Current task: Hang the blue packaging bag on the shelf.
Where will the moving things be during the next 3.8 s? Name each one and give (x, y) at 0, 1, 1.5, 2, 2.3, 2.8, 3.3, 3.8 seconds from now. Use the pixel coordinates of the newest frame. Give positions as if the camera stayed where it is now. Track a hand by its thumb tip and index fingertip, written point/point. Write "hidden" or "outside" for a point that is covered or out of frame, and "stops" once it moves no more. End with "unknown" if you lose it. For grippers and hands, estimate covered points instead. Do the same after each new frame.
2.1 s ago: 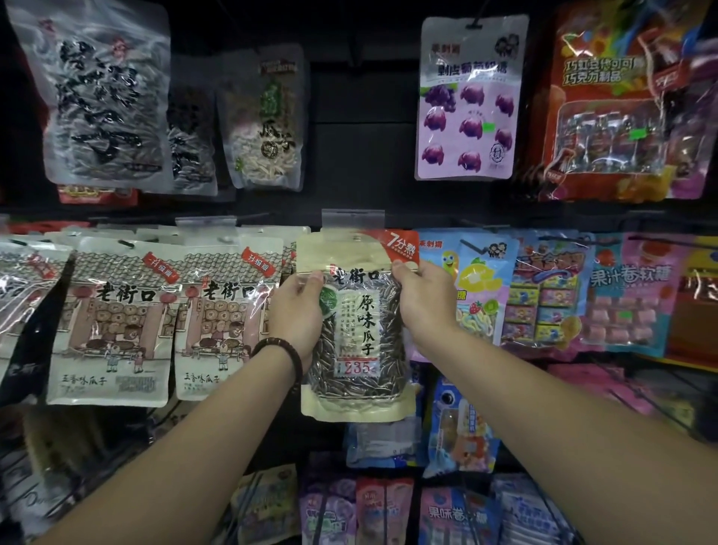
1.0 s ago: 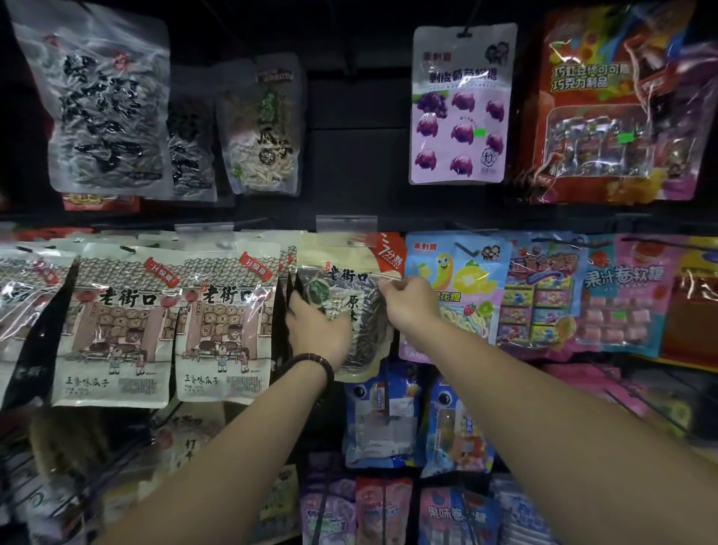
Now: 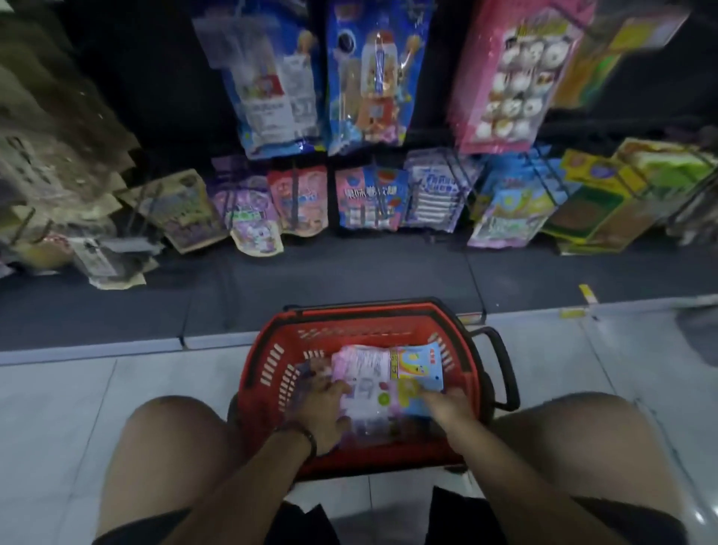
light blue and pink marshmallow bag: (387, 380) (381, 362) (382, 371) (371, 329) (375, 335) (371, 173) hidden hidden
left hand: (348, 417)/(348, 389) (335, 388)/(335, 372) (342, 345)/(327, 339) (405, 331)/(365, 284) (328, 267)/(345, 260) (301, 123)/(311, 121) outside outside
right hand: (406, 390)/(421, 395) (424, 373)/(421, 361) (423, 311)/(410, 312) (383, 297)/(369, 294) (424, 255)/(426, 251) (443, 127)/(427, 128) outside outside

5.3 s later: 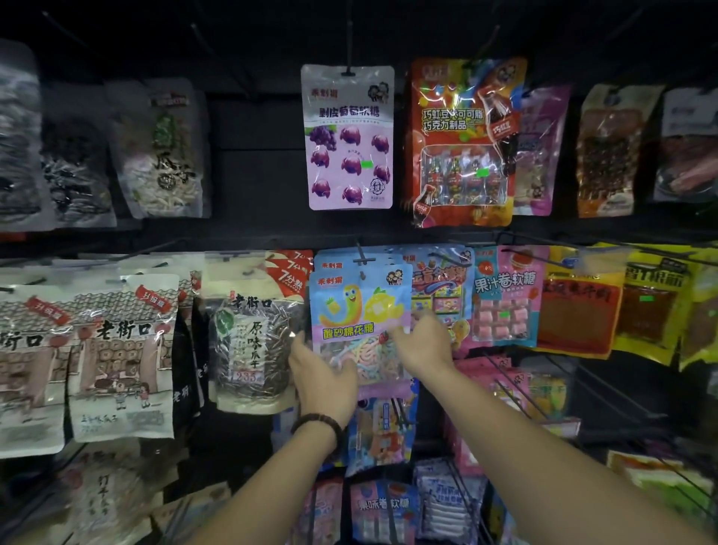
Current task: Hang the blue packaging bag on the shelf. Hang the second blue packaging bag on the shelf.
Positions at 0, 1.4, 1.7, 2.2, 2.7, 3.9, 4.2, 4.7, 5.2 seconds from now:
light blue and pink marshmallow bag: (360, 324) hidden hidden hidden (359, 283) stops
light blue and pink marshmallow bag: hidden outside outside outside outside outside outside (376, 416) (369, 358)
left hand: (349, 360)/(305, 334) outside outside outside outside outside outside (326, 339)/(339, 341) (322, 294)/(335, 300)
right hand: (393, 323)/(414, 316) outside outside outside outside outside outside (412, 321)/(437, 357) (401, 279)/(418, 305)

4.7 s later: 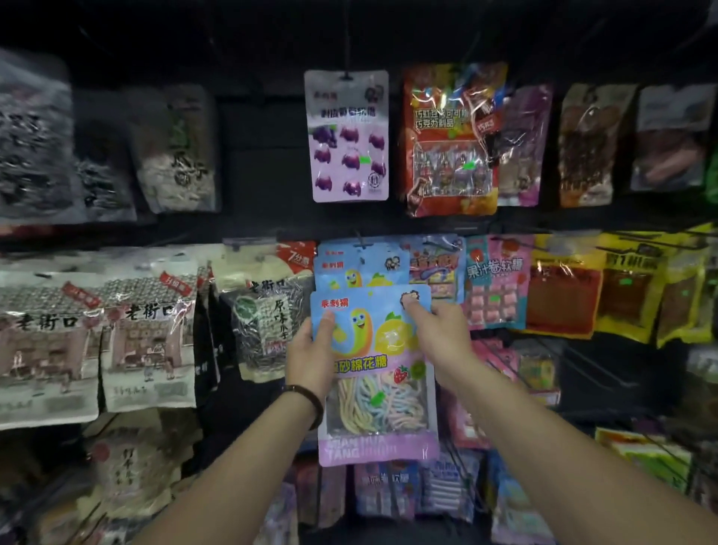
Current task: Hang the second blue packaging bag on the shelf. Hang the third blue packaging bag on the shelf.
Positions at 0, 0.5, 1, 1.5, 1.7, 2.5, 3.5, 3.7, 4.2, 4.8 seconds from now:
light blue and pink marshmallow bag: (375, 374) (369, 332) (364, 326) (362, 273) stops
left hand: (330, 312)/(342, 315) (326, 276)/(338, 282) (324, 270)/(331, 290) (346, 387)/(337, 370) (358, 515)/(365, 507) outside outside outside outside outside
right hand: (406, 296)/(427, 326) (397, 262)/(411, 285) (391, 265)/(406, 290) (412, 372)/(424, 363) (414, 497)/(421, 498) outside outside outside outside outside

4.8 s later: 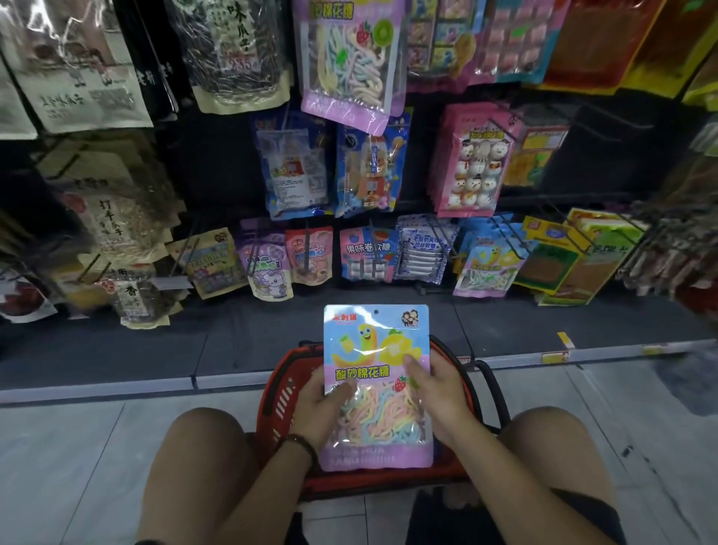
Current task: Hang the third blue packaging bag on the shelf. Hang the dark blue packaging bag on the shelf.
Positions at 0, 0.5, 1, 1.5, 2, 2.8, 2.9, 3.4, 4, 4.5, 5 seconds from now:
light blue and pink marshmallow bag: (377, 387) (377, 305) (363, 107) (352, 31) (356, 37) (354, 30) (353, 19) (350, 35) stops
dark blue candy machine bag: hidden (357, 425) (357, 425) (357, 425) (357, 425) (357, 425) (357, 425) (357, 425) (359, 415) (361, 412) (394, 389)
left hand: (351, 381)/(352, 370) (336, 279)/(338, 272) (310, 41)/(312, 47) outside outside (306, 48)/(280, 21) (315, 87)/(303, 64) (339, 336)/(340, 339) (334, 420)/(331, 398) (334, 399)/(327, 411) (378, 431)/(370, 421)
right hand: (407, 359)/(402, 358) (413, 261)/(405, 259) (415, 8)/(407, 48) outside outside (400, 25)/(429, 34) (406, 66)/(426, 71) (389, 331)/(399, 340) (377, 426)/(383, 435) (378, 432)/(381, 437) (396, 393)/(394, 395)

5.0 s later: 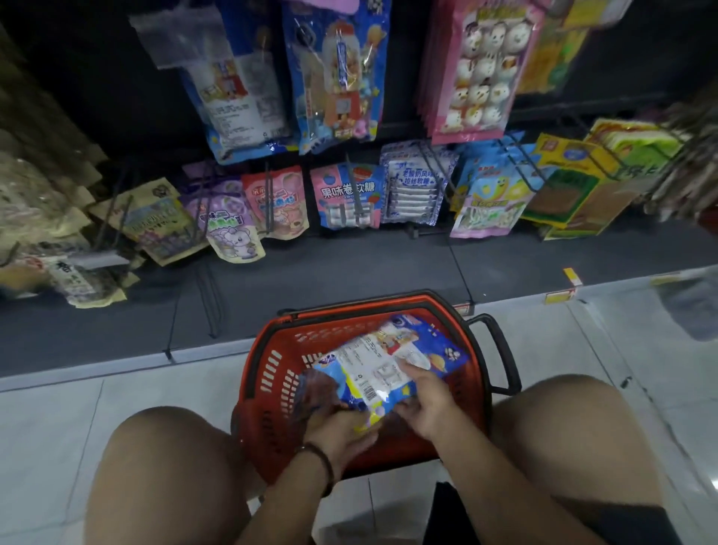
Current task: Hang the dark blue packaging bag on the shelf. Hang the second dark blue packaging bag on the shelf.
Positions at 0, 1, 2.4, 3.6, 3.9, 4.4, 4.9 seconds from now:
dark blue candy machine bag: (387, 365) (349, 407) (375, 148) (355, 80) (355, 89) (353, 97) (353, 97)
dark blue candy machine bag: hidden hidden (359, 352) (359, 352) (359, 352) (347, 375) (346, 373)
left hand: (371, 416)/(362, 405) (396, 447)/(358, 387) (338, 162)/(333, 148) (323, 97)/(314, 97) (317, 140)/(298, 136) (312, 367)/(322, 360) (316, 377)/(321, 375)
right hand: (390, 366)/(388, 366) (366, 406)/(363, 387) (421, 107)/(411, 134) (394, 55)/(394, 80) (399, 115)/(417, 107) (373, 363)/(377, 370) (363, 383)/(371, 389)

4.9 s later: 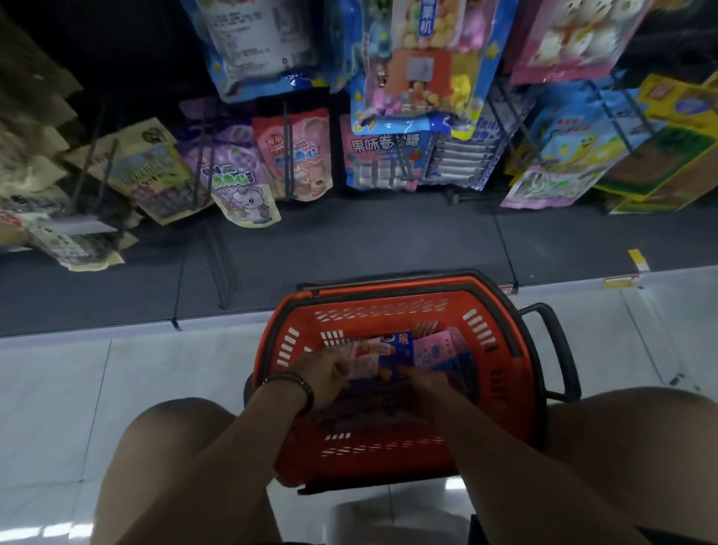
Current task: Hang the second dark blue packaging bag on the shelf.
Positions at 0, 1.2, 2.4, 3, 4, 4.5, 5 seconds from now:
dark blue candy machine bag: (372, 366) (405, 410) (404, 378) (428, 233) (443, 54) (431, 47) (421, 19)
left hand: (342, 375)/(346, 371) (378, 441)/(378, 398) (387, 411)/(379, 376) (385, 238)/(386, 210) (398, 51)/(388, 33) (390, 21)/(384, 12) (375, 38)/(344, 52)
right hand: (392, 378)/(399, 382) (479, 355)/(458, 365) (460, 366)/(478, 337) (503, 220)/(508, 209) (530, 9)/outside outside/(512, 1) (493, 9)/(519, 10)

